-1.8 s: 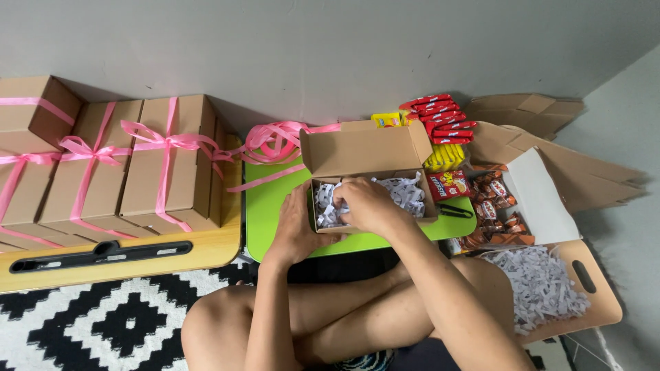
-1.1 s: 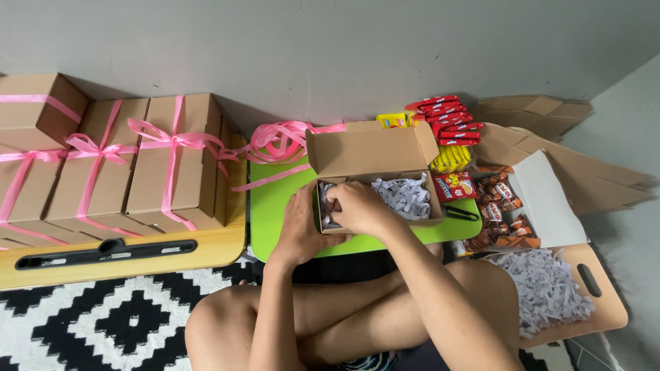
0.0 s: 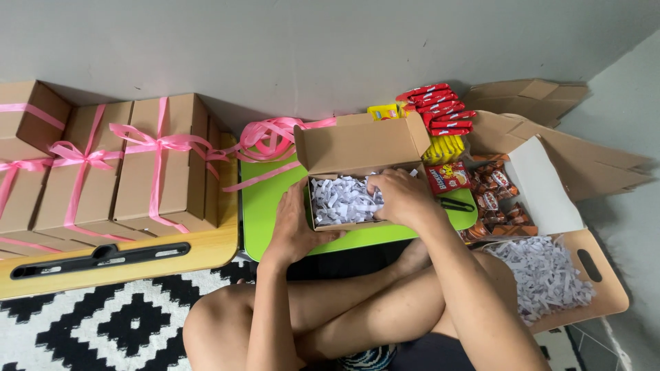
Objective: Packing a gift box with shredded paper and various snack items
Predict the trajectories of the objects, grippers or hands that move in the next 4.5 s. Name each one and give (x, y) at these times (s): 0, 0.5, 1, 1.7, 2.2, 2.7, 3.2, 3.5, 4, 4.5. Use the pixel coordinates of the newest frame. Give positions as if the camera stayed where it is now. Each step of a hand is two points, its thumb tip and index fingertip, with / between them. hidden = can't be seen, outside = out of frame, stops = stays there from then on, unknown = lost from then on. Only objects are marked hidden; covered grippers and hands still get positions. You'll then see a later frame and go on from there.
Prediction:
left hand: (341, 241)/(309, 178) (340, 241)/(309, 177) (339, 241)/(308, 177) (340, 240)/(309, 178) (341, 242)/(310, 178) (329, 207)/(288, 164) (351, 210)/(353, 202) (342, 203)/(350, 187) (331, 201)/(341, 197) (349, 202)/(354, 188)
right hand: (380, 213)/(375, 198) (350, 213)/(345, 206) (369, 201)/(360, 191) (333, 211)/(329, 193) (368, 203)/(358, 194) (389, 202)/(375, 193) (392, 213)/(382, 195) (399, 199)/(386, 184) (373, 212)/(365, 195) (396, 209)/(382, 186)

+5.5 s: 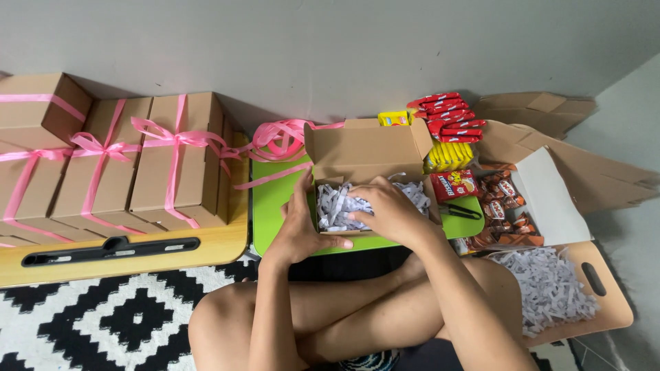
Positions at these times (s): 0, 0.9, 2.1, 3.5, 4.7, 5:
left hand: (354, 251)/(310, 167) (344, 244)/(312, 174) (345, 244)/(312, 176) (346, 244)/(317, 179) stops
right hand: (358, 216)/(354, 201) (331, 214)/(338, 203) (371, 196)/(379, 198) (329, 176)/(335, 201) (402, 215)/(399, 202) (383, 208)/(389, 200)

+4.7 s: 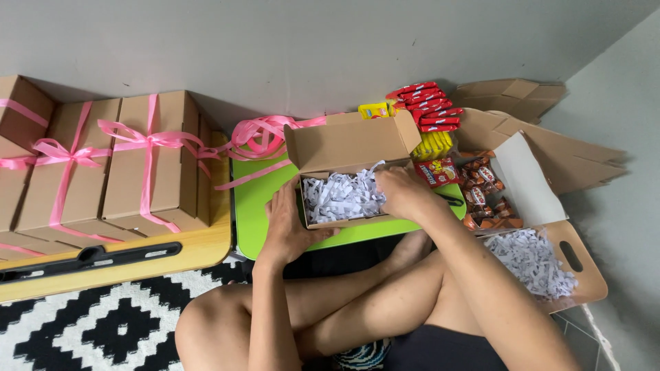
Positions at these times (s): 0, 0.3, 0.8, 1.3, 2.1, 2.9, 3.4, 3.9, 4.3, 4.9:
open cardboard gift box: (356, 175) (356, 173) (357, 173) (358, 173) (359, 171) (356, 174) (347, 178) (347, 180) stops
red Biskuat snack packet: (437, 172) (437, 172) (437, 172) (437, 172) (437, 172) (437, 172) (436, 172) (435, 172) (446, 168) (326, 191)
left hand: (334, 239)/(301, 174) (333, 238)/(301, 174) (335, 238)/(302, 174) (334, 238)/(302, 174) (338, 237)/(305, 173) (342, 237)/(303, 174) (335, 246)/(291, 189) (336, 249)/(290, 190) (331, 250)/(287, 191) (325, 249)/(284, 190)
right hand: (385, 206)/(382, 194) (366, 200)/(372, 192) (345, 207)/(337, 191) (324, 214)/(316, 194) (399, 194)/(397, 190) (422, 188)/(435, 195) (447, 185)/(444, 162) (441, 188)/(438, 159) (436, 181)/(451, 150) (328, 185)/(328, 169)

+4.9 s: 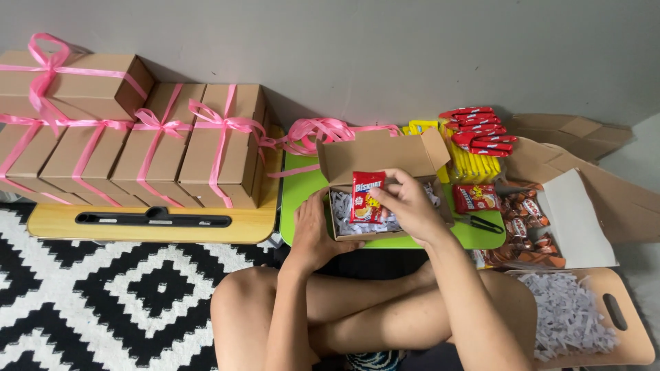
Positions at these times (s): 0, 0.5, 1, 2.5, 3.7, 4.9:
open cardboard gift box: (386, 190) (385, 188) (385, 188) (350, 183) (358, 188) (358, 187)
red Biskuat snack packet: (368, 197) (348, 210) (348, 212) (330, 209) stops
yellow Nabati wafer packet: (427, 132) (427, 132) (427, 132) (428, 138) (362, 196) (368, 198)
left hand: (358, 251)/(329, 189) (359, 248)/(330, 189) (359, 249)/(329, 188) (336, 248)/(296, 191) (328, 249)/(302, 185) (332, 247)/(303, 184)
right hand: (373, 191)/(374, 177) (351, 209)/(350, 193) (358, 203)/(354, 200) (413, 158)/(442, 145) (384, 207)/(369, 195) (398, 198)/(383, 192)

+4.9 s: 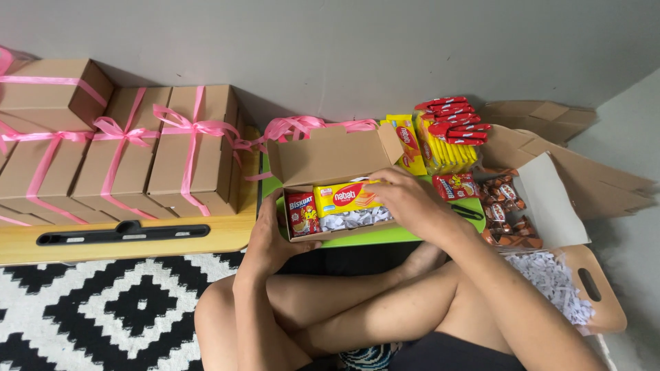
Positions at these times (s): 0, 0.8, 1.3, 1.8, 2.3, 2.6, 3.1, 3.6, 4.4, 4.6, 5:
open cardboard gift box: (338, 187) (346, 180) (352, 181) (350, 183) (349, 184) (349, 182) (352, 182) (358, 185) (356, 185) (357, 190) (360, 190)
yellow Nabati wafer packet: (349, 197) (365, 198) stops
brown chocolate snack packet: hidden (513, 210) (508, 202) (450, 189) (375, 202) (372, 205) (374, 216) stops
left hand: (315, 249)/(282, 187) (330, 242)/(299, 188) (332, 244)/(301, 186) (332, 245)/(296, 183) (330, 247)/(295, 185) (330, 246)/(296, 186) (329, 247)/(297, 184) (328, 252)/(296, 179) (329, 250)/(296, 177) (330, 256)/(301, 178) (327, 225)/(306, 176)
right hand: (378, 196)/(363, 190) (506, 216)/(513, 210) (495, 213)/(518, 200) (437, 206)/(443, 176) (380, 216)/(372, 195) (372, 214)/(368, 198) (383, 182)/(389, 179) (431, 156)/(416, 171) (412, 176)/(408, 167) (400, 183)/(403, 173) (401, 181)/(405, 177)

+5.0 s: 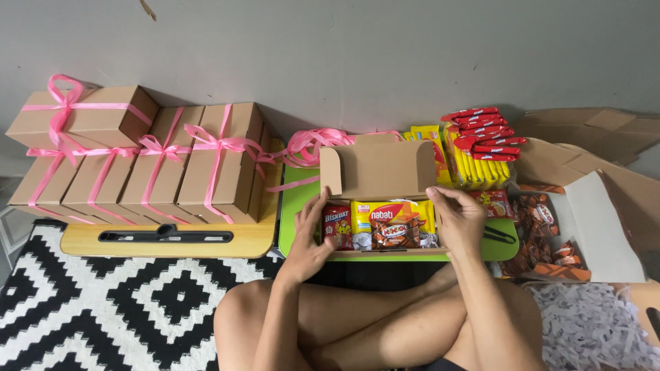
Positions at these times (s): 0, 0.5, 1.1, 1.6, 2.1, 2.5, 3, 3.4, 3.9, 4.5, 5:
open cardboard gift box: (381, 202) (374, 202) (377, 207) (379, 211) (377, 202) (377, 210) (378, 215) (378, 220) (378, 223) (383, 219) (378, 220)
left hand: (337, 238)/(327, 187) (299, 204)/(297, 197) (327, 195)/(321, 189) (329, 198)/(323, 193) (326, 199)/(310, 182) (321, 220)/(309, 187) (319, 220)/(314, 188) (319, 222)/(315, 191) (321, 225)/(317, 191) (351, 241)/(325, 192) (367, 251)/(311, 201)
right hand: (429, 193)/(434, 189) (426, 196)/(435, 183) (424, 195)/(434, 187) (419, 192)/(434, 190) (422, 188)/(434, 167) (429, 205)/(427, 202) (434, 217)/(431, 208) (452, 203)/(435, 215) (451, 205)/(430, 194) (454, 220)/(436, 191) (406, 239)/(425, 199)

